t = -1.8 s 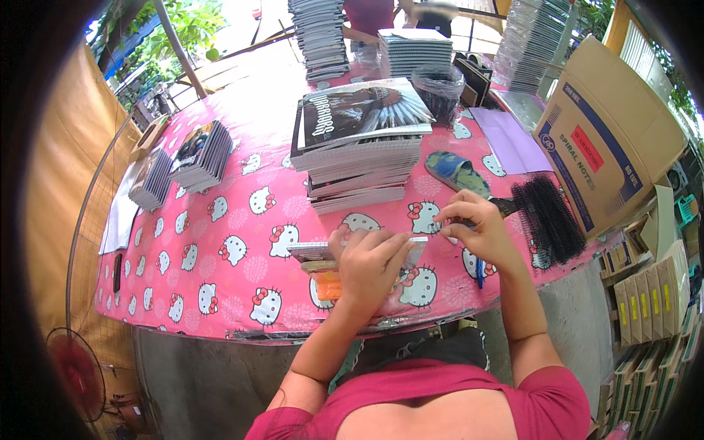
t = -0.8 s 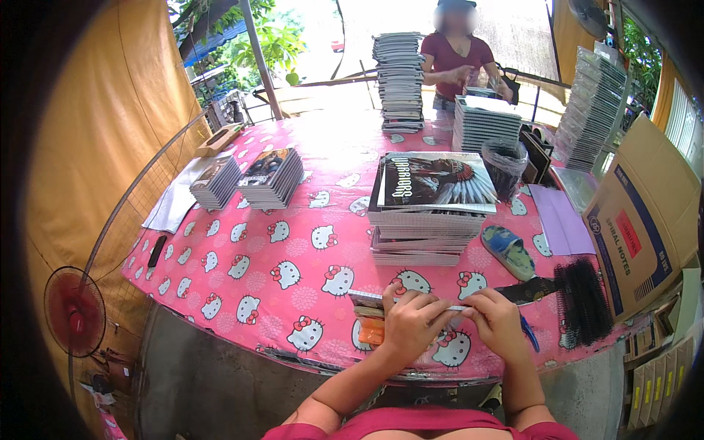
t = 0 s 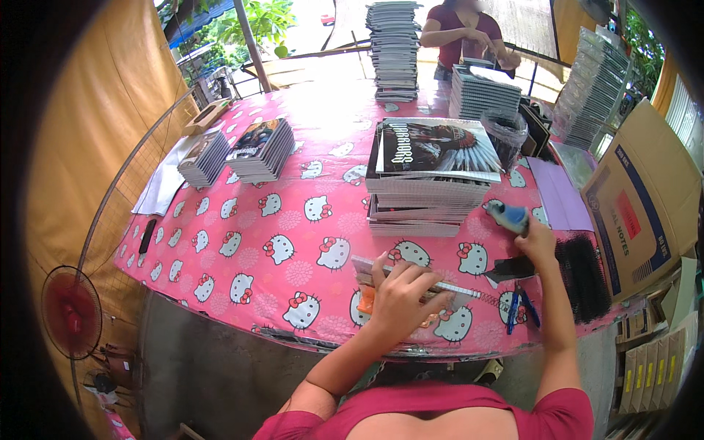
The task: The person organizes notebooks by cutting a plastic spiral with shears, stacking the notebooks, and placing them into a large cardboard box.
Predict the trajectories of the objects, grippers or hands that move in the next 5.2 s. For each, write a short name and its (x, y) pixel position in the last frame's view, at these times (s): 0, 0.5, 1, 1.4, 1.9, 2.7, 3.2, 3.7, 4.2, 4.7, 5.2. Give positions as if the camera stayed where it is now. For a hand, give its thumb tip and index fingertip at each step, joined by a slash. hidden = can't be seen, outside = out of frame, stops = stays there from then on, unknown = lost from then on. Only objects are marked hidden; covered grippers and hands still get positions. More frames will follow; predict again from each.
Warriors notebook: (411, 286) (411, 284) (413, 281) (421, 279) (422, 274) (381, 275) (399, 275) (397, 274) (301, 267) stops
Warriors notebook: (438, 148) (438, 148) (438, 148) (438, 148) (438, 148) (438, 148) (438, 148) (438, 148) (438, 148) (454, 148) (433, 197)
blue and green slipper: (510, 218) (479, 265) (473, 243) (428, 247) (405, 234) (462, 261) stops
blue-handled cutters: (519, 305) (519, 305) (519, 305) hidden hidden (520, 306) (460, 340) (444, 347) (526, 311) stops
black spiral coil: (484, 297) (481, 295) (462, 284) (438, 278) (435, 272) (424, 274) (444, 288) (442, 288) (274, 267) stops
left hand: (451, 293)/(440, 280) (450, 293)/(438, 284) (426, 284)/(410, 268) (395, 271)/(381, 247) (361, 259)/(360, 243) (381, 328)/(371, 327) (424, 323)/(426, 313) (405, 314)/(404, 312) (269, 277)/(256, 279) (340, 211)/(327, 197) (380, 209)/(353, 181)
right hand: (520, 239)/(528, 226) (493, 269)/(492, 247) (475, 265)/(472, 234) (455, 262)/(445, 236) (433, 252)/(424, 221) (507, 319)/(527, 300) (459, 351)/(468, 322) (464, 339)/(449, 338) (511, 193)/(514, 188) (491, 158)/(497, 163) (503, 209)/(506, 190)

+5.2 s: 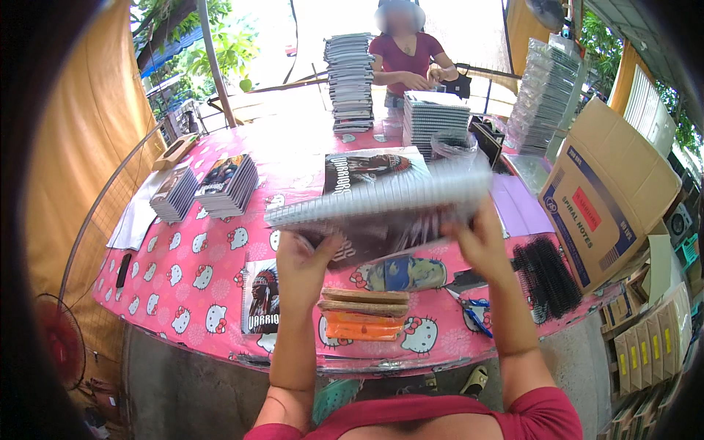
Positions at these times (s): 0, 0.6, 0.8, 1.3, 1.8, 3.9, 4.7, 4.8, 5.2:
Warriors notebook: (380, 218) (397, 296) (396, 289) (371, 296) (372, 297) (371, 298) (371, 306) (375, 303) (363, 306)
black spiral coil: hidden hidden hidden hidden (522, 272) (465, 294) (459, 308) (464, 307) (447, 318)
left hand: (334, 232)/(310, 210) (348, 295)/(337, 280) (350, 293)/(337, 270) (316, 283)/(309, 267) (338, 286)/(303, 266) (419, 303)/(414, 292) (411, 311)/(404, 306) (413, 309)/(406, 304) (407, 315)/(401, 307)
right hand: (449, 222)/(450, 204) (426, 305)/(421, 296) (416, 312)/(415, 303) (419, 309)/(423, 286) (494, 260)/(498, 260) (440, 303)/(437, 292) (427, 306)/(431, 297) (428, 306)/(433, 298) (422, 302)/(427, 293)

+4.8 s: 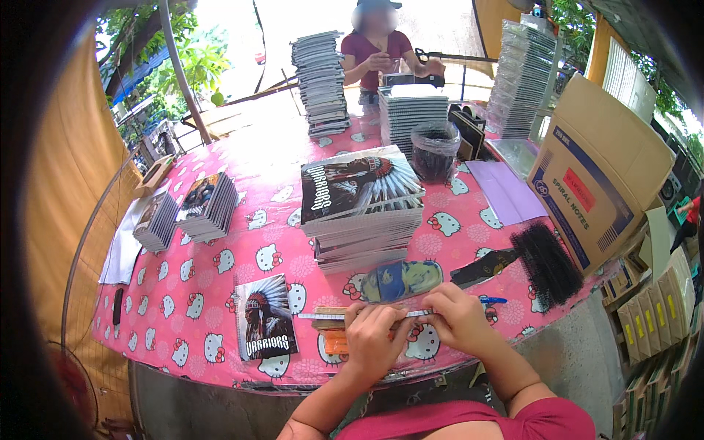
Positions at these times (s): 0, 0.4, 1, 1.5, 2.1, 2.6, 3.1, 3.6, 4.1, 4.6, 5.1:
Warriors notebook: (368, 319) (357, 324) (364, 316) (365, 325) (359, 320) (380, 329) (380, 325) (404, 337) (412, 333) (411, 329) (258, 327)
blue and green slipper: (401, 280) (401, 280) (455, 282) (419, 291) (422, 270) (395, 283) (411, 284) (419, 286) stops
black spiral coil: (462, 311) (444, 324) (453, 312) (449, 330) (415, 320) (410, 323) (396, 318) (418, 331) (424, 329) (423, 325) (274, 320)
left hand: (409, 320)/(401, 317) (404, 328)/(396, 320) (404, 321)/(391, 310) (390, 334)/(375, 316) (348, 317)/(321, 289) (323, 322)/(321, 308) (318, 315)/(316, 306) (373, 335)/(372, 320) (370, 330)/(368, 327) (366, 330)/(362, 330) (238, 283)/(234, 263)
right hand: (424, 316)/(428, 306) (417, 311)/(421, 301) (451, 286)/(446, 271) (433, 295)/(427, 275) (401, 295)/(401, 275) (396, 300)/(386, 279) (429, 283)/(434, 260) (383, 344)/(391, 320) (388, 334)/(388, 324) (384, 338)/(383, 323) (396, 178)/(419, 170)

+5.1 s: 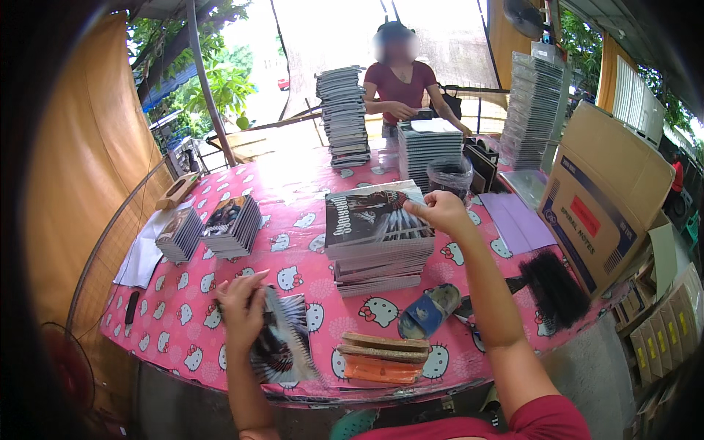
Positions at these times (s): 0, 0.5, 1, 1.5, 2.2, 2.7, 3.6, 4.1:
Warriors notebook: (377, 213) (412, 186) (413, 338) (404, 351) (378, 333) stops
black spiral coil: (292, 331) (319, 322) stops
black spiral coil: hidden hidden hidden hidden (542, 273) (521, 281) (467, 322) (474, 326)
left hand: (261, 295)/(259, 277) (298, 301)/(278, 277) (348, 333)/(351, 317) (352, 344)/(334, 310) (327, 324)/(326, 313) (423, 333)/(408, 306) (423, 331)/(414, 321) (413, 337)/(405, 329)
right hand: (411, 208)/(433, 201) (451, 205)/(461, 194) (444, 345)/(450, 337) (438, 355)/(439, 344) (522, 269)/(527, 265) (508, 275)/(506, 267) (443, 320)/(434, 317) (437, 331)/(438, 319)

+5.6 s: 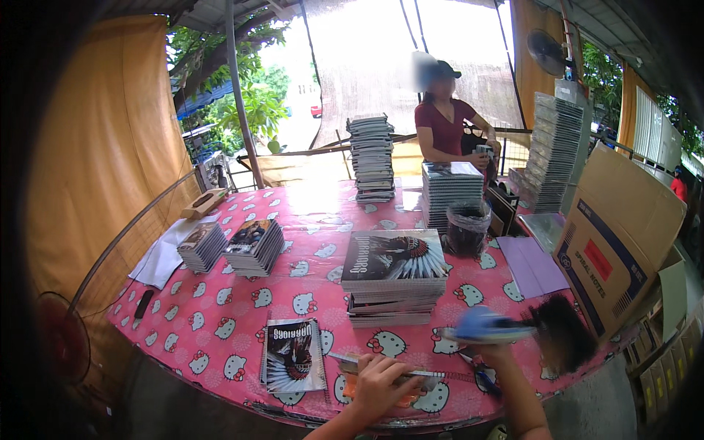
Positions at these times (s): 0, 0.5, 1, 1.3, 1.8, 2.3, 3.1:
Warriors notebook: (385, 373) (388, 370) (393, 373) (387, 367) (383, 367) (386, 363) (372, 362)
blue and green slipper: (488, 327) (464, 342) (410, 345) (405, 333) (387, 330) (414, 337) (431, 347)
black spiral coil: (451, 376) (442, 372) (430, 373) (412, 362) (399, 362) (398, 355) (401, 367)
left hand: (418, 378)/(410, 369) (399, 373)/(388, 356) (378, 366)/(364, 352) (358, 358)/(344, 338) (327, 348)/(330, 339) (327, 338)/(330, 334) (390, 395)/(379, 392)
right hand: (458, 353)/(458, 338) (449, 354)/(446, 333) (423, 357)/(417, 336) (414, 351)/(408, 328) (391, 351)/(382, 323) (412, 349)/(414, 320) (473, 382)/(485, 365)

